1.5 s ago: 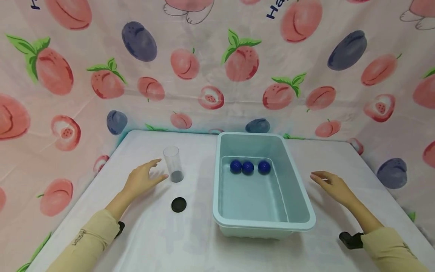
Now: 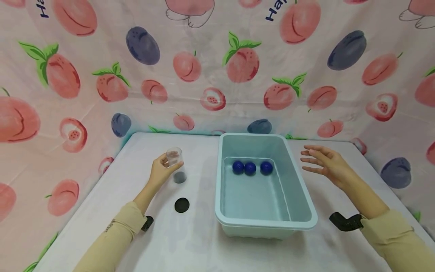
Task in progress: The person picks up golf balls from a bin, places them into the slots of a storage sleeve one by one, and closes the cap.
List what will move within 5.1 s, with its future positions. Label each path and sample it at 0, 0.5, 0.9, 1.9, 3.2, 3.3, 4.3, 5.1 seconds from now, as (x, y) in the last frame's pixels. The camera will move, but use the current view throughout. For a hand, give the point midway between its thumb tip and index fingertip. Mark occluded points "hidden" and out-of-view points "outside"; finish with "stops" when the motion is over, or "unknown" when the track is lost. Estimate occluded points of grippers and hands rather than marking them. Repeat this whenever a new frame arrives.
right hand: (306, 149) (304, 139) (293, 130) (258, 125) (240, 148) (240, 151) (237, 157) (237, 161)

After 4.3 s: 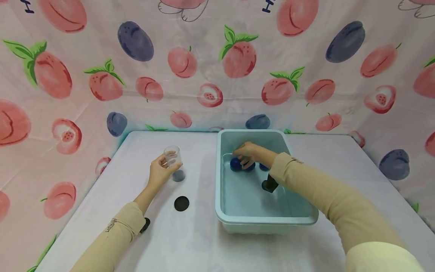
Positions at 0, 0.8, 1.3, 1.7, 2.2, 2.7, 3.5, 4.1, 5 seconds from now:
blue golf ball: (236, 164) (236, 165) (233, 168) (230, 171) (230, 171) (233, 166) (233, 163) (232, 159) (234, 150)
right hand: (236, 154) (236, 157) (232, 161) (228, 165) (228, 166) (232, 162) (233, 157) (232, 153) (234, 144)

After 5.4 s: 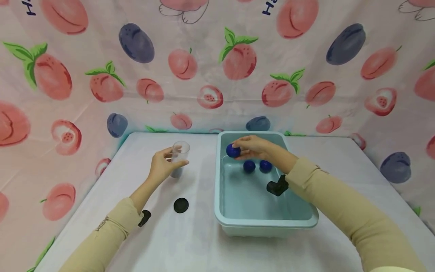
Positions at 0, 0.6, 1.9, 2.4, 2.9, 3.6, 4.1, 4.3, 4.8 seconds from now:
clear plastic storage sleeve: (179, 159) (186, 158) (199, 159) stops
blue golf ball: (233, 150) (232, 148) (206, 150) (193, 166) stops
left hand: (186, 155) (195, 152) (207, 154) (207, 152) stops
right hand: (234, 145) (233, 142) (220, 136) (225, 138) (228, 137) (232, 141) (236, 144) (238, 146) (242, 150)

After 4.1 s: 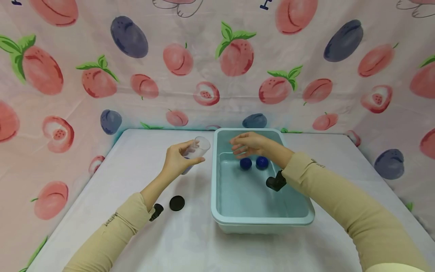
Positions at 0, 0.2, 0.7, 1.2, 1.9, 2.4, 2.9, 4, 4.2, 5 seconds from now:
blue golf ball: (245, 163) (245, 163) (245, 163) (245, 163) (245, 163) (235, 170) (228, 174) (229, 166) (228, 162) (229, 158)
right hand: (232, 142) (235, 144) (238, 147) (238, 150) (241, 152) (235, 164) (226, 170) (230, 160) (229, 158) (229, 153)

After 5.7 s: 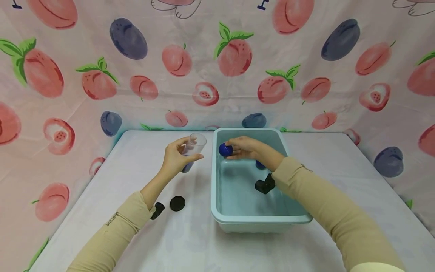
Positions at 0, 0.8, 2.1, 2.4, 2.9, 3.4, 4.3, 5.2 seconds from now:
blue golf ball: (226, 150) (220, 146) (191, 156) stops
right hand: (227, 145) (222, 139) (221, 132) (228, 133) (237, 134) (243, 141) (250, 145) (253, 150)

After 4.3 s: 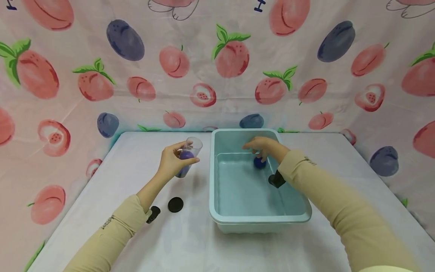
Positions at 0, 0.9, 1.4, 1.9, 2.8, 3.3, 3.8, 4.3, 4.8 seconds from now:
blue golf ball: (260, 162) (253, 164) (249, 167) (260, 174) (256, 171) (253, 170) (250, 166) (245, 161) (236, 156)
right hand: (247, 146) (251, 151) (243, 160) (250, 165) (252, 165) (249, 164) (247, 164) (242, 158) (234, 152)

